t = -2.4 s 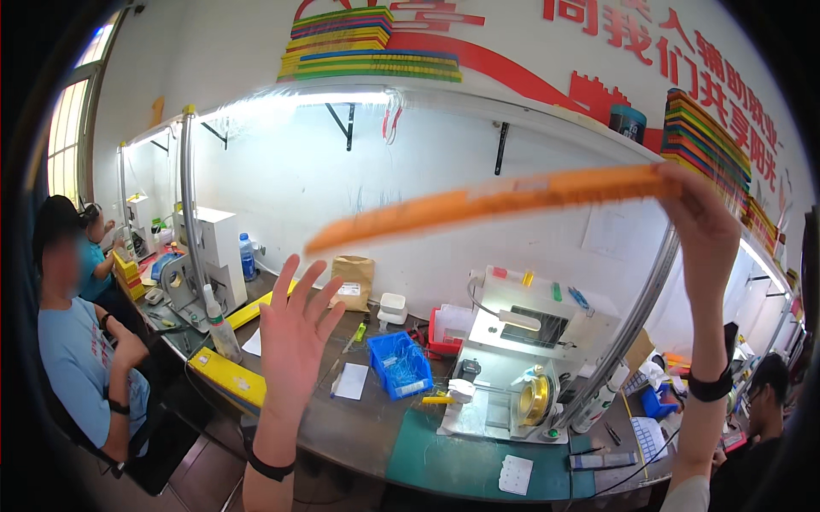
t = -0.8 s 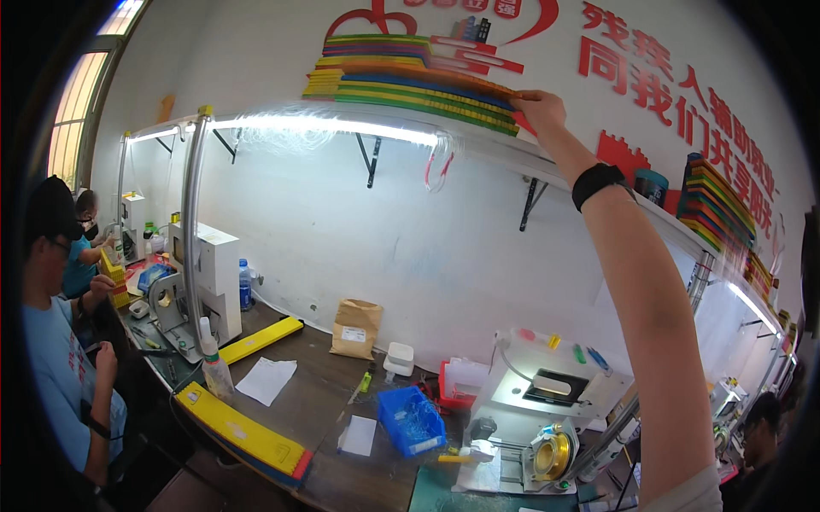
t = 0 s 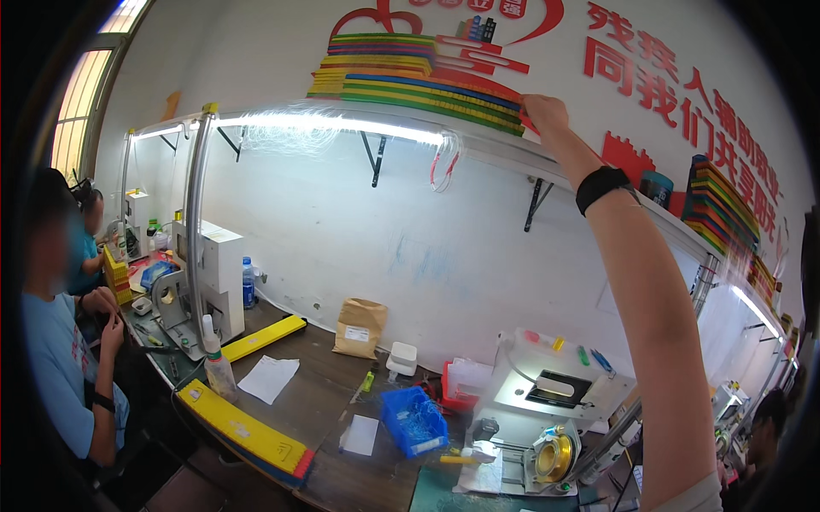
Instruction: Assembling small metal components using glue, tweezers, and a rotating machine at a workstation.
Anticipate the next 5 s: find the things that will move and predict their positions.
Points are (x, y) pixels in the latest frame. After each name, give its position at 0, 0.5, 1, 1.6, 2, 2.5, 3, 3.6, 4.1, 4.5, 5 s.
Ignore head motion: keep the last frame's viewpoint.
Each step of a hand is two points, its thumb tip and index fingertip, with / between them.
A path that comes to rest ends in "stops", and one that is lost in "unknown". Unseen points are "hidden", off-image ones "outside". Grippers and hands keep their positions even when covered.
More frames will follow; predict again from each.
orange notched foam board with label: (728, 183) (728, 183) (728, 183) (711, 164) (712, 161) (761, 153) hidden (765, 411) (662, 457) (685, 480) outside
left hand: outside outside outside outside outside outside outside outside (624, 489)/(622, 474) (643, 501)/(654, 470) outside
right hand: (525, 100)/(521, 99) (726, 149)/(713, 137) (727, 188)/(730, 184) (703, 157)/(709, 152) (708, 157)/(711, 152) (742, 147)/(742, 140) (771, 183)/(771, 177) (679, 486)/(687, 478) outside/(636, 508) (693, 501)/(694, 463) outside

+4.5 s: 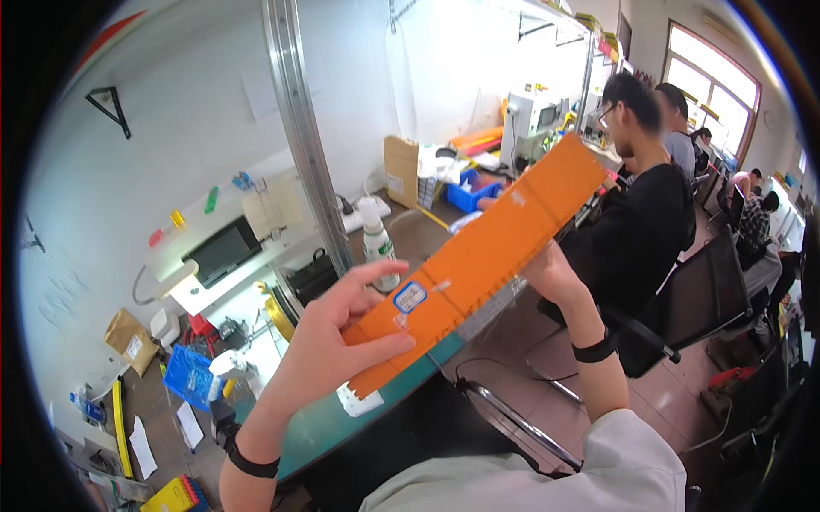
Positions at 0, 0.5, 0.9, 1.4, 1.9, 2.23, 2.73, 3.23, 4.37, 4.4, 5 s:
orange notched foam board with label: (484, 256) (461, 311) (464, 307) (471, 307) (450, 316) (433, 333) (433, 333) (433, 333) (433, 333) (433, 333) hidden
handwritten paper note: (190, 425) (190, 425) (190, 425) (190, 425) (190, 425) (190, 425) (190, 425) (190, 425) (240, 460) (241, 460) (248, 458)
blue ballpoint pen: hidden hidden hidden hidden hidden hidden (179, 429) (181, 435) (233, 436) (233, 437) (232, 443)
left hand: (406, 342)/(397, 277) (441, 356)/(436, 329) (448, 375)/(447, 339) (446, 371)/(447, 332) (443, 374)/(434, 327) (314, 436)/(294, 409) (190, 435)/(181, 438) (191, 449)/(191, 455) (289, 483)/(249, 465) (290, 483)/(249, 465) (297, 485)/(257, 469)
right hand: (535, 277)/(501, 209) (511, 349)/(508, 358) (525, 346)/(518, 349) (516, 351)/(513, 352) (547, 352)/(545, 348) (439, 399)/(423, 400) (304, 490)/(309, 478) (269, 477)/(269, 473) (227, 446)/(228, 445) (226, 446)/(226, 444) (229, 458)/(224, 451)

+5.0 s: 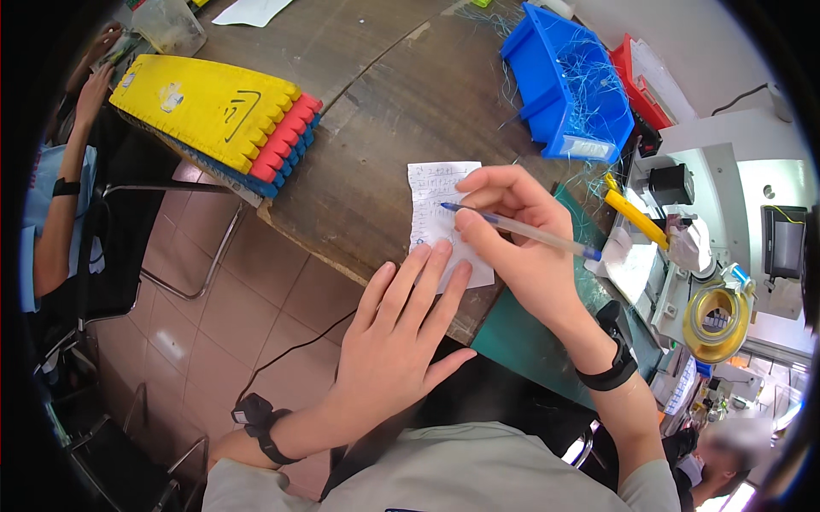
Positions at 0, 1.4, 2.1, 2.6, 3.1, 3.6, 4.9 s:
handwritten paper note: (450, 224) (440, 230) (441, 229) (439, 230) (439, 231) (439, 231) (449, 74)
blue ballpoint pen: (520, 229) (564, 218) (552, 221) (551, 221) (550, 222) (551, 222) (628, 439)
right hand: (463, 216)/(466, 193) (512, 193)/(514, 183) (490, 221)/(495, 214) (483, 226)/(491, 218) (484, 222)/(492, 217) (486, 223)/(494, 217) (605, 414)/(617, 413)

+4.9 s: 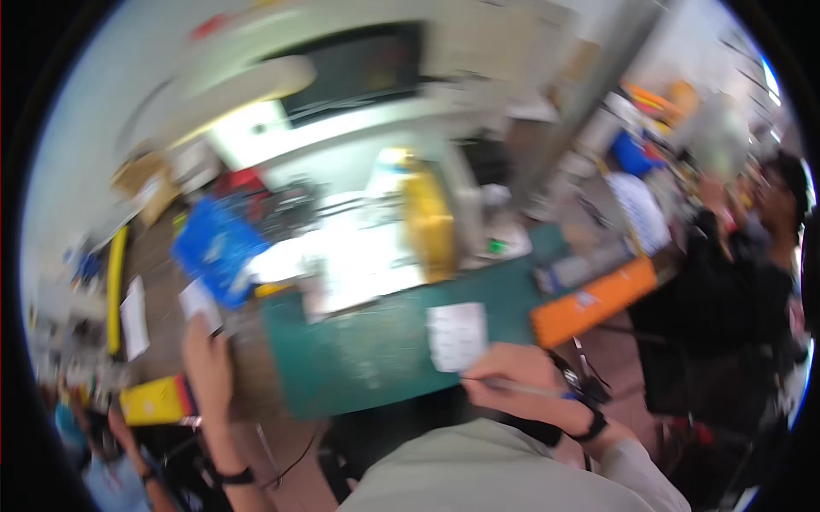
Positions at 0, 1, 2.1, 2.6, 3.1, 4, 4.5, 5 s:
orange notched foam board with label: (596, 302) (614, 296) (606, 293) (606, 295) (604, 295) (608, 297) (606, 307) (597, 317)
handwritten paper note: (200, 305) (202, 324) stops
blue ballpoint pen: (519, 387) (625, 295) (625, 303) (627, 305) (626, 305) (667, 289) (629, 261) (672, 287)
flat metal bar with blue tape: (583, 266) (583, 266) (583, 266) (583, 266) (583, 266) (583, 266) (580, 268) (622, 287)
left hand: (217, 339)/(200, 315) (514, 363)/(539, 320) (529, 357)/(547, 316) (529, 357)/(547, 315) (528, 359)/(546, 318) (542, 363)/(557, 319) (551, 358)/(561, 319) (558, 356)/(556, 292)
right hand: (468, 383)/(470, 377) (595, 302)/(598, 298) (593, 308)/(599, 306) (592, 309)/(598, 306) (592, 310)/(597, 308) (638, 278)/(637, 269) (613, 273)/(604, 245) (651, 292)/(648, 264)

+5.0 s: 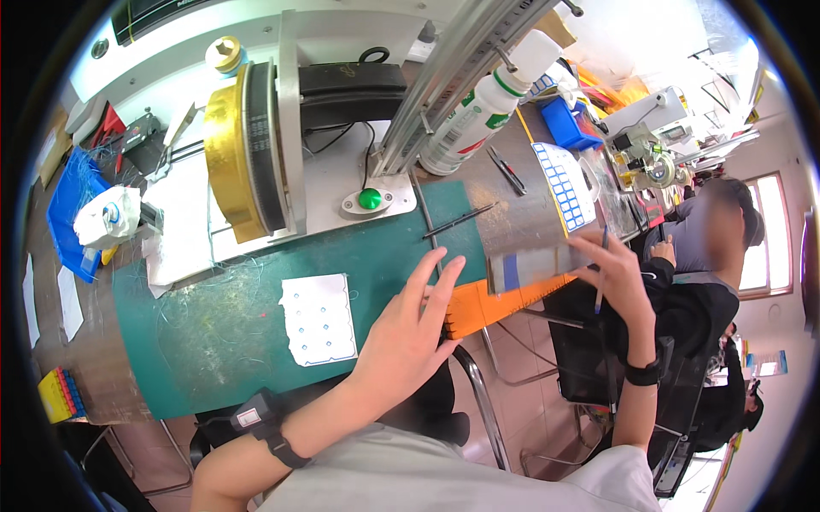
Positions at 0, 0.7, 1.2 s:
orange notched foam board with label: (510, 300) (507, 305) (483, 395)
blue ballpoint pen: (602, 269) (565, 282) (269, 380)
flat metal bar with blue tape: (541, 264) (503, 286) (476, 378)
left hand: (457, 344)/(454, 264) (453, 341)/(463, 278) (294, 440)/(283, 386)
right hand: (576, 272)/(574, 240) (546, 289)/(538, 252) (297, 400)/(202, 382)

